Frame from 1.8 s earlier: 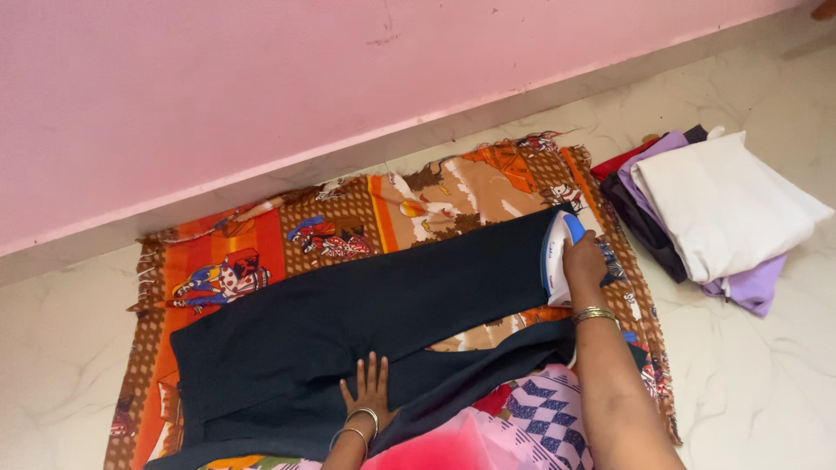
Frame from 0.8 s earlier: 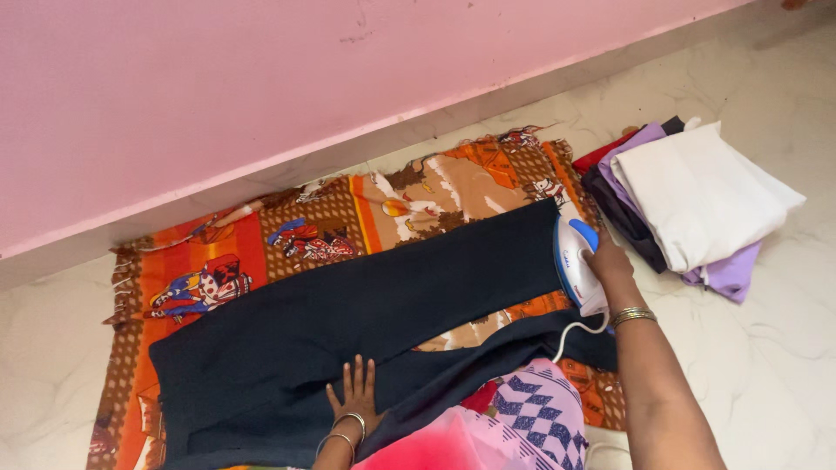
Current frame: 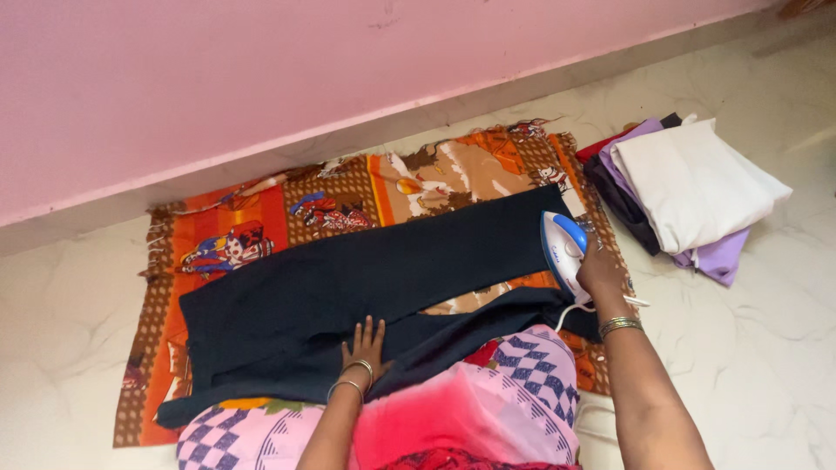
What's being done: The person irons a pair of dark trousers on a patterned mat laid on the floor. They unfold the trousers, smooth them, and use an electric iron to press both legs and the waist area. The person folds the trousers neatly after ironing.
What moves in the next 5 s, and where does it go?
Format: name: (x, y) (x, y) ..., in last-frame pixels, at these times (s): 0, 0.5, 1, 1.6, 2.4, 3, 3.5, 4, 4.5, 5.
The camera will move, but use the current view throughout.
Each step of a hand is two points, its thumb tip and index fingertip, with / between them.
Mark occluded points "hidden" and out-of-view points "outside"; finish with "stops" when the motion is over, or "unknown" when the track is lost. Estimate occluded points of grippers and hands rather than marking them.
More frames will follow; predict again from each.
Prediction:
blue and white electric iron: (567, 257) (558, 256) (454, 273) (373, 296) (346, 290) (333, 278) (331, 284) (324, 284) stops
left hand: (394, 366)/(380, 319) (262, 369)/(240, 348) (294, 352)/(281, 338) (295, 345)/(287, 336) (296, 345)/(290, 335) (292, 345)/(284, 336) (205, 322)/(176, 330) (211, 318)/(179, 321) (190, 314)/(173, 314) (215, 336)/(192, 337)
right hand: (588, 262)/(591, 234) (566, 264)/(564, 249) (470, 273)/(467, 248) (390, 293)/(380, 271) (364, 293)/(348, 271) (350, 275)/(336, 253) (353, 278)/(332, 262) (350, 276)/(330, 263) (347, 276)/(326, 262) (324, 284)/(331, 263)

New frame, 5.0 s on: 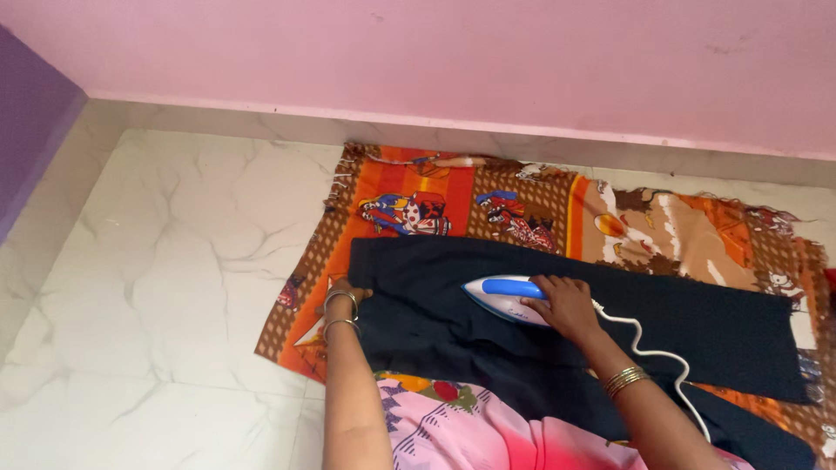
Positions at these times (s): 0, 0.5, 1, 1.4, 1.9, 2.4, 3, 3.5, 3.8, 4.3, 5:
blue and white electric iron: (513, 299) (468, 283) (426, 272) (417, 264) (441, 274) (455, 278) (470, 281) (500, 303) (494, 302) (498, 305) (492, 299)
left hand: (370, 292)/(344, 282) (369, 293)/(355, 273) (368, 294)/(347, 277) (368, 293)/(346, 275) (367, 290)/(347, 276) (367, 290)/(347, 275) (365, 291)/(345, 277) (360, 291)/(340, 278) (354, 301)/(332, 279) (449, 355)/(451, 325) (447, 361)/(447, 320)
right hand: (523, 301)/(533, 280) (475, 287)/(483, 264) (426, 273)/(445, 260) (415, 266)/(434, 255) (441, 271)/(458, 258) (457, 274)/(478, 268) (473, 272)/(493, 265) (503, 293)/(526, 291) (497, 293)/(518, 286) (499, 298)/(517, 278) (493, 290)/(511, 279)

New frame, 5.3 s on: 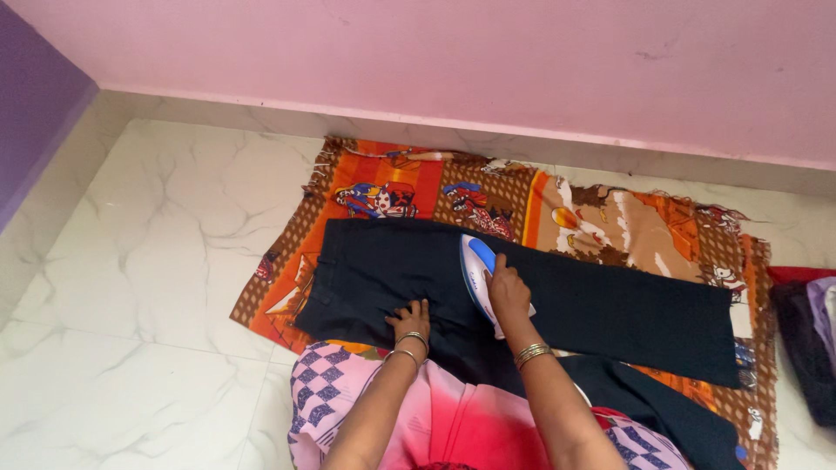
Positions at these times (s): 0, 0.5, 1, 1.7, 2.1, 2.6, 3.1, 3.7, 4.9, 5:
blue and white electric iron: (482, 281) (501, 284) (523, 291) (574, 305) (600, 307) (630, 313) (658, 314) (666, 319) (680, 315) (681, 320)
right hand: (485, 272)/(503, 263) (503, 271)/(523, 260) (525, 281)/(545, 277) (579, 297)/(600, 299) (609, 301)/(631, 304) (640, 308)/(662, 314) (670, 309)/(693, 317) (680, 297)/(670, 308) (707, 299)/(694, 302) (711, 302)/(698, 304)

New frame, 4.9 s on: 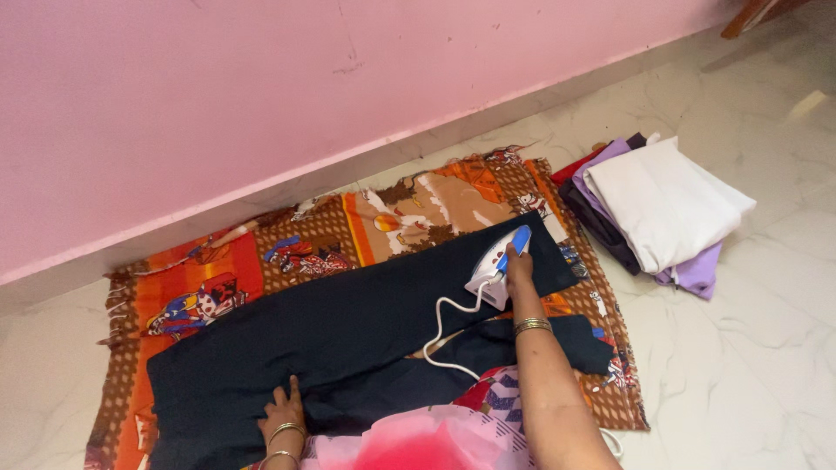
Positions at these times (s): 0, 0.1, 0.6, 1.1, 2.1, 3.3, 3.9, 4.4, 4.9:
blue and white electric iron: (500, 264) (503, 267) (517, 265) (686, 338) (681, 345) (674, 384) stops
left hand: (295, 417)/(291, 375) (296, 423)/(292, 377) (295, 421)/(291, 377) (299, 412)/(293, 374) (234, 421)/(217, 402) (272, 423)/(255, 405) (185, 432)/(156, 436) outside/(171, 465) (175, 458)/(160, 458)
right hand: (509, 241)/(503, 247) (512, 242)/(507, 247) (530, 240)/(523, 245) (713, 339)/(722, 319) (673, 351)/(703, 361) (634, 410)/(666, 428) (568, 362)/(602, 332) (584, 330)/(602, 320) (584, 347)/(601, 319)

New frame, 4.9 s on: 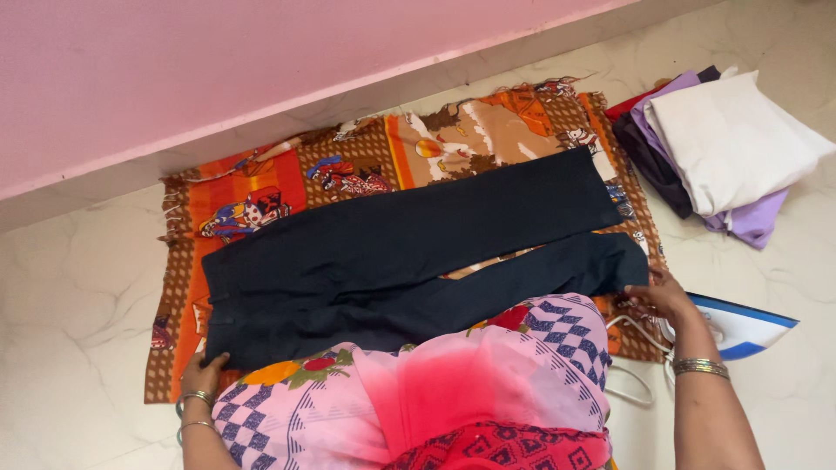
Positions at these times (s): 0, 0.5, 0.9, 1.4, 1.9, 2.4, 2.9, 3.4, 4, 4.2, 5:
dark navy trousers: (402, 261) (399, 254) (402, 259) (397, 256) (387, 216) (386, 225) (383, 222) (382, 229) (390, 232) stops
left hand: (231, 346)/(217, 346) (179, 319)/(169, 321) (213, 325)/(196, 334) (228, 305)/(213, 312) (177, 241)/(161, 242) (225, 281)/(206, 298) (194, 280)/(186, 279) (373, 280)/(374, 260) (386, 287)/(396, 274) (380, 287)/(390, 278) (385, 308)/(391, 298)
right hand: (627, 287)/(648, 262) (693, 224)/(690, 212) (671, 233)/(671, 230) (649, 241)/(661, 232) (657, 178)/(657, 162) (590, 200)/(594, 192) (618, 183)/(621, 166) (595, 196)/(599, 176) (594, 202)/(598, 190) (602, 208)/(605, 196) (599, 210)/(603, 208)

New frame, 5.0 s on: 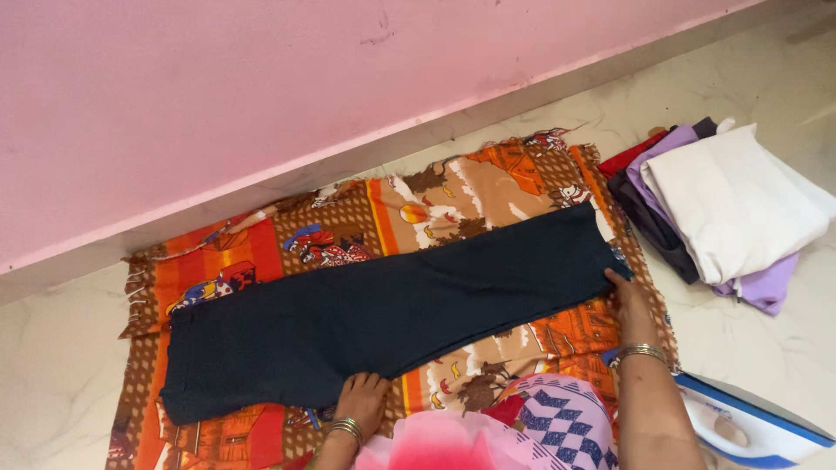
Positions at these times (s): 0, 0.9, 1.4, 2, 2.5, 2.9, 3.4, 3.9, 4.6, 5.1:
dark navy trousers: (385, 313) (347, 343) (325, 380) (350, 356) (353, 406) (198, 273) (400, 354) (374, 363) (392, 337) (373, 331)
left hand: (380, 396)/(387, 383) (410, 370)/(404, 353) (397, 390)/(405, 360) (392, 449)/(420, 414) outside/(424, 447) (314, 388)/(340, 360) (174, 426)/(203, 388) (133, 421)/(155, 393) (296, 382)/(283, 360) (374, 399)/(375, 371)
right hand: (609, 274)/(613, 271) (398, 454)/(412, 374) (456, 412)/(446, 352) (434, 436)/(429, 390) (494, 196)/(474, 205) (504, 195)/(455, 187) (694, 236)/(666, 217) (700, 259)/(684, 241) (650, 251)/(637, 243) (596, 299)/(614, 281)

